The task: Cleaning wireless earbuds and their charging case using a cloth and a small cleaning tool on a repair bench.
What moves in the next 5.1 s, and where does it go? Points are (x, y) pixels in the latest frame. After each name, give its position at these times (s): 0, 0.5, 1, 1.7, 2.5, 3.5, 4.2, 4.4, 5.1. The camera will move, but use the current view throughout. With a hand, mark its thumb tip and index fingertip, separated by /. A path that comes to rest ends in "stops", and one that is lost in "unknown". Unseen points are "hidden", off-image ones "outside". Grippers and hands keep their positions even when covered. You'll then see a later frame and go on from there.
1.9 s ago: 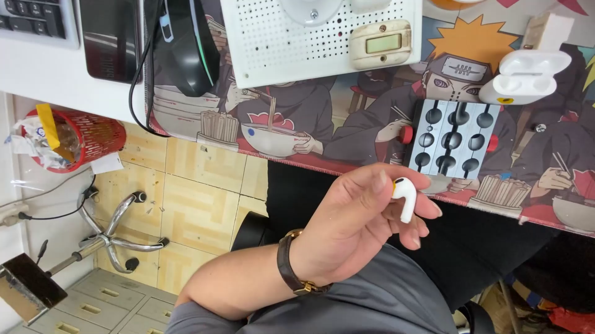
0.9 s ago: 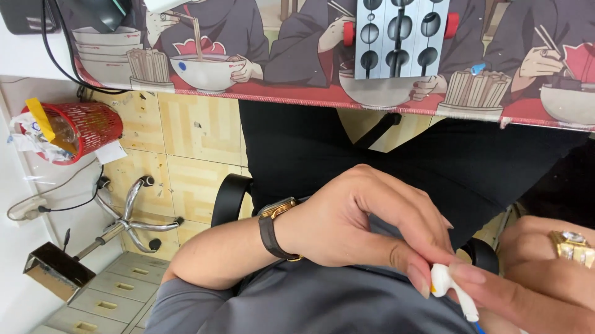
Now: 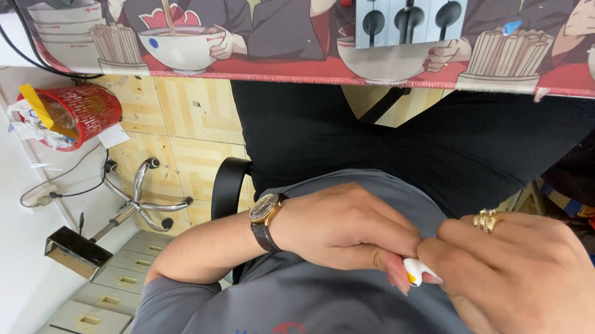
left hand: (400, 274)/(409, 277) (378, 274)/(365, 277) (388, 269)/(383, 259) (422, 270)/(422, 260) (405, 255)/(427, 253) (431, 278)/(460, 257) (406, 273)/(423, 255) (397, 270)/(411, 253) (380, 251)/(390, 258)
right hand: (459, 236)/(436, 261) (388, 276)/(390, 273) (396, 261)/(407, 256) (452, 313)/(443, 283) (417, 286)/(423, 268) (465, 280)/(451, 277) (433, 281)/(439, 268) (420, 271)/(428, 257) (393, 258)/(399, 242)

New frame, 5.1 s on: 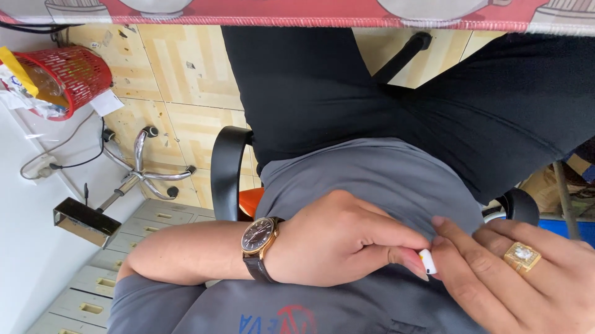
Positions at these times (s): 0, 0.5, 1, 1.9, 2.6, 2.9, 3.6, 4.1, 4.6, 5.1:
left hand: (412, 247)/(425, 257) (433, 267)/(445, 257) (472, 309)/(520, 274) (475, 249)/(494, 254) (503, 272)/(538, 245) (521, 280)/(512, 255) (551, 317)/outside outside/(574, 287) outside/(588, 301) (589, 331)/outside
right hand: (430, 257)/(436, 239) (460, 265)/(455, 236) (476, 292)/(496, 255) (513, 266)/(508, 240) (530, 282)/(529, 249) (523, 261)/(541, 236) (548, 319)/(559, 301) (542, 324)/(579, 313) outside/(581, 245) outside/(554, 253)

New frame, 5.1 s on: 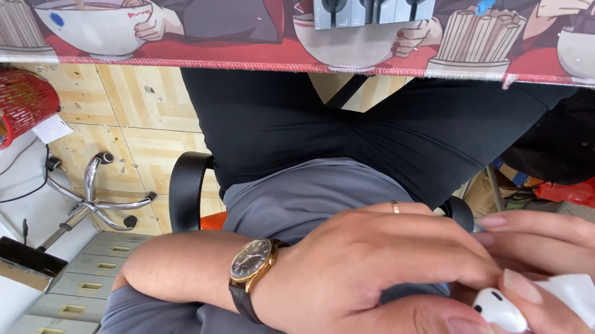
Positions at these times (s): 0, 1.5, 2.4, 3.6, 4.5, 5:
left hand: (465, 310)/(494, 291) (406, 249)/(419, 268) (420, 275)/(395, 256) (445, 289)/(403, 271) (415, 266)/(388, 269) (437, 306)/(412, 263)
right hand: (509, 264)/(472, 252) (439, 301)/(441, 280) (484, 318)/(482, 271) (452, 299)/(445, 264) (432, 288)/(432, 253) (451, 290)/(440, 245)

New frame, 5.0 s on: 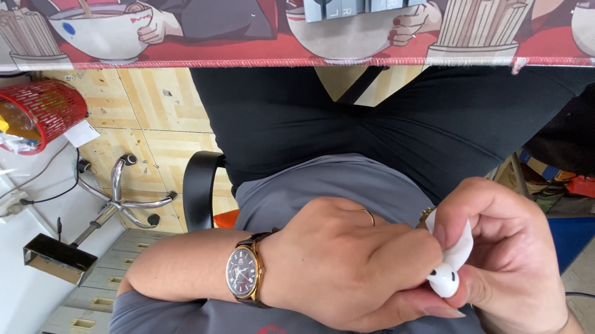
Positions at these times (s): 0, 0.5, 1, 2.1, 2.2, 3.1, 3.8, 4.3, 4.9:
left hand: (439, 303)/(417, 260) (430, 265)/(403, 250) (442, 273)/(430, 286) (402, 242)/(421, 265) (402, 238)/(419, 261) (396, 247)/(367, 277) (440, 284)/(426, 251) (429, 265)/(418, 241) (440, 277)/(401, 265)
right hand: (455, 287)/(448, 242) (538, 333)/(535, 276) (498, 217)/(493, 206) (471, 308)/(466, 268) (477, 307)/(471, 268) (470, 314)/(467, 281) (456, 288)/(437, 249) (437, 266)/(428, 226) (450, 290)/(456, 251)

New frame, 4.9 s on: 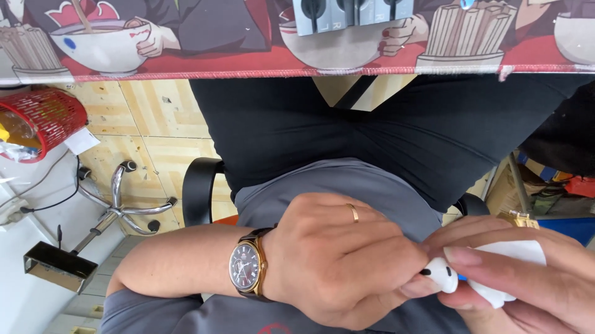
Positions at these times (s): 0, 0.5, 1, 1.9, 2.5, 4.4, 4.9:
left hand: (431, 279)/(395, 268) (424, 256)/(403, 272) (433, 237)/(400, 241) (437, 282)/(443, 255) (443, 287)/(444, 211) (482, 291)/(495, 261) (517, 310)/(588, 299)
right hand: (445, 292)/(450, 253) (536, 272)/(500, 221) (447, 254)/(440, 218) (537, 291)/(505, 274) (504, 276)/(485, 232) (495, 326)/(519, 299) unknown

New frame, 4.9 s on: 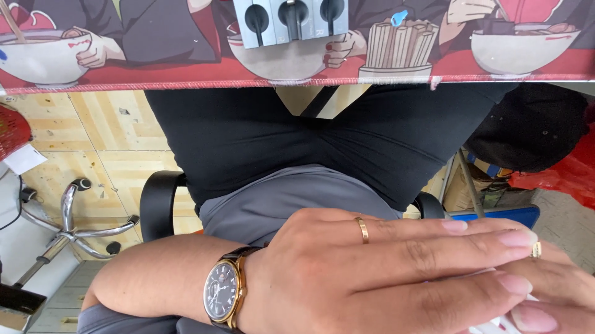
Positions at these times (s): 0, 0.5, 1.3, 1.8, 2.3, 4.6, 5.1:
left hand: (451, 299)/(506, 282) (466, 302)/(496, 294) (414, 248)/(460, 253) (372, 119)/(378, 91) (421, 123)/(415, 85) outside outside

